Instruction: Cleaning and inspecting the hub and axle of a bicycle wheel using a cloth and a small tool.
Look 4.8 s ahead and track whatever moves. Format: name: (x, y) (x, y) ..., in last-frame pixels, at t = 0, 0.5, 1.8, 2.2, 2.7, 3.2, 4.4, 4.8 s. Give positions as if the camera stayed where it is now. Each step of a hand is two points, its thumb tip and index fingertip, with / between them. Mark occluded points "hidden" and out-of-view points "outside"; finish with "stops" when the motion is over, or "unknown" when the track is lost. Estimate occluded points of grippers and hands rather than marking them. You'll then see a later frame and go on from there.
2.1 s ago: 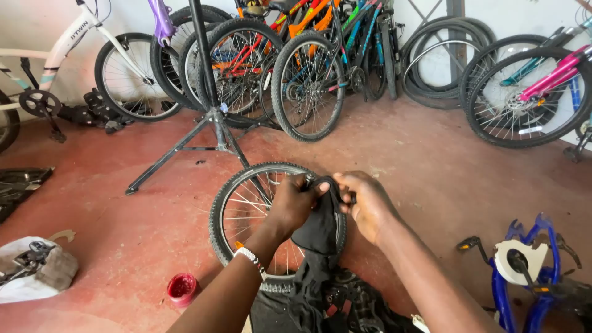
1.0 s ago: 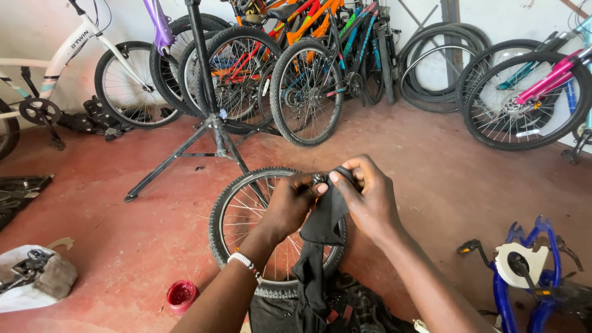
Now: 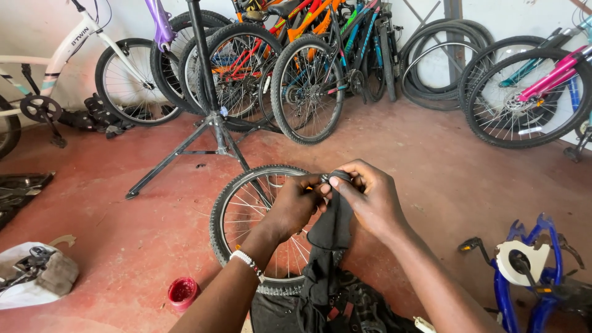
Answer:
left hand: (326, 185)/(331, 197) (321, 182)/(330, 188) (331, 191)/(340, 196) (319, 189)/(328, 202) (328, 190)/(338, 196) (336, 187)/(337, 198) (332, 178)/(339, 177) (330, 181)/(336, 185)
right hand: (330, 181)/(331, 175) (334, 184)/(336, 179) (335, 172)/(343, 174) (329, 186)/(327, 178) (334, 185)/(331, 175) (343, 178)/(343, 177) (338, 176)/(339, 170) (340, 180)/(341, 174)

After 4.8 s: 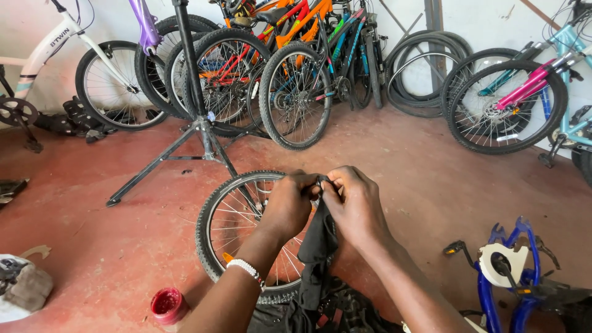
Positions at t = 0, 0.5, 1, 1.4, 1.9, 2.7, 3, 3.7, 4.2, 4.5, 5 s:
black cloth rag: (317, 246) (306, 250) (315, 249) (325, 250) (339, 252) (326, 300) stops
black wheel axle: hidden hidden hidden (323, 184) (324, 182) (308, 205) (308, 203) (309, 198) (312, 199) stops
small metal axle nut: hidden hidden hidden (327, 181) (327, 179) (317, 173) (311, 171) (302, 166) (300, 172) (304, 170) (311, 173)
left hand: (318, 187)/(323, 191) (317, 191)/(321, 193) (317, 192)/(322, 199) (327, 188)/(336, 190) (324, 186)/(333, 181) (318, 186)/(317, 172) (309, 180)/(311, 174) (312, 175)/(295, 164) (305, 173)/(303, 167) (311, 172)/(308, 160) (322, 177)/(322, 158)
right hand: (327, 186)/(328, 180) (325, 186)/(325, 188) (323, 190)/(327, 191) (352, 174)/(356, 179) (353, 181)/(358, 176) (329, 179)/(325, 182) (350, 168)/(342, 188) (304, 206)/(302, 210) (311, 212)/(318, 210) (305, 207)/(308, 199) (307, 209)/(316, 200)

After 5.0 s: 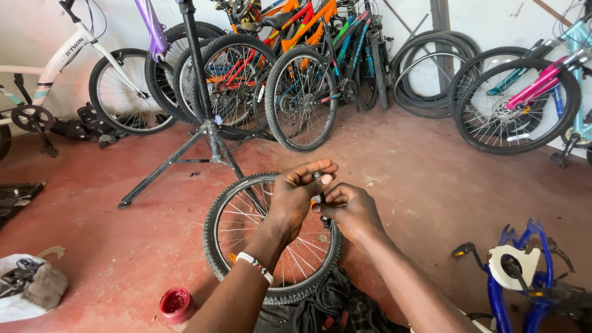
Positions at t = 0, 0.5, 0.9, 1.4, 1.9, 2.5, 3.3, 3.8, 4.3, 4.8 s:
left hand: (328, 179)/(328, 160) (333, 179)/(329, 157) (333, 179)/(330, 158) (337, 179)/(328, 170) (336, 178)/(324, 171) (335, 178)/(323, 172) (333, 179)/(325, 162) (322, 171)/(316, 158) (302, 157)/(327, 163) (325, 171)/(320, 167)
right hand: (314, 211)/(322, 202) (318, 205)/(315, 197) (315, 202)/(316, 197) (318, 204)/(316, 205) (318, 204)/(317, 201) (317, 201)/(318, 202) (319, 198)/(318, 201) (314, 202)/(316, 202) (309, 207)/(313, 203) (309, 207)/(313, 203)

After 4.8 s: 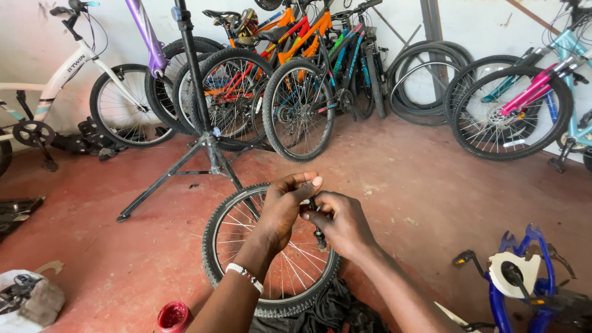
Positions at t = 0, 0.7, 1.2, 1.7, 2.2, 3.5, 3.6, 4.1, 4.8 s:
left hand: (321, 182)/(317, 177) (319, 184)/(321, 173) (332, 188)/(323, 177) (325, 185)/(316, 181) (311, 185)/(313, 169) (306, 184)/(313, 181) (308, 185)/(309, 184) (302, 183)/(313, 177) (315, 180)/(306, 193)

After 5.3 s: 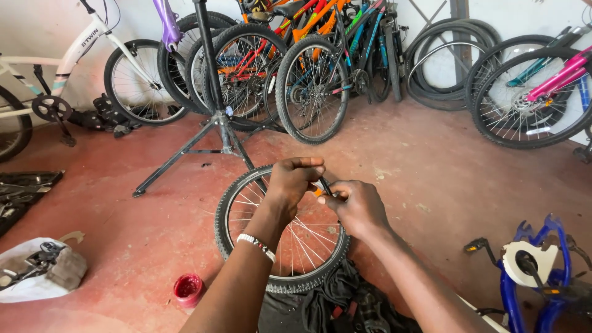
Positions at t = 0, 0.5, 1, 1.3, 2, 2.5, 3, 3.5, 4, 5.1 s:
left hand: (322, 173)/(322, 163) (325, 171)/(319, 177) (314, 178)/(316, 169) (315, 178)/(310, 177) (318, 174)/(310, 184) (315, 173)/(315, 171) (314, 175)/(309, 181) (311, 176)/(311, 178) (315, 177)/(311, 174) (312, 177)/(309, 186)
right hand: (326, 202)/(324, 197) (323, 206)/(324, 200) (322, 205)/(322, 201) (320, 207)/(322, 200) (319, 209)/(320, 201) (316, 210)/(320, 200) (317, 211)/(320, 202) (320, 214)/(324, 203) stops

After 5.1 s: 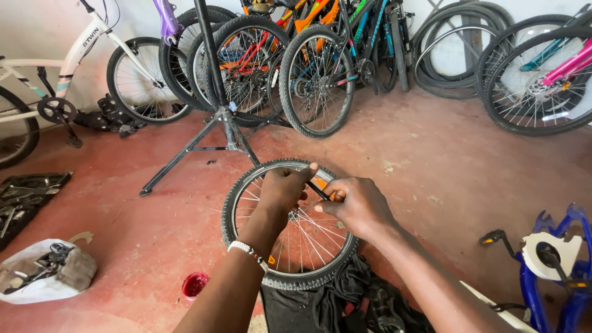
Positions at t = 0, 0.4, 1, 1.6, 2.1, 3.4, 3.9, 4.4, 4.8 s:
black wheel axle: (321, 192) (323, 192) (323, 192) (323, 196) (323, 196) (319, 195) (332, 201) (342, 244) (332, 228)
left hand: (311, 172)/(308, 182) (306, 179)/(312, 167) (313, 170)/(309, 180) (309, 181)/(311, 175) (318, 175)/(315, 173) (299, 167)/(304, 188) (291, 185)/(296, 184) (285, 221)/(286, 225) (320, 231)/(320, 235)
right hand: (324, 209)/(324, 202) (324, 209)/(325, 198) (323, 208)/(324, 199) (324, 212)/(325, 203) (326, 213)/(325, 205) (322, 215)/(321, 207) (325, 196)/(332, 202) (331, 234)/(335, 246) (326, 215)/(326, 225)

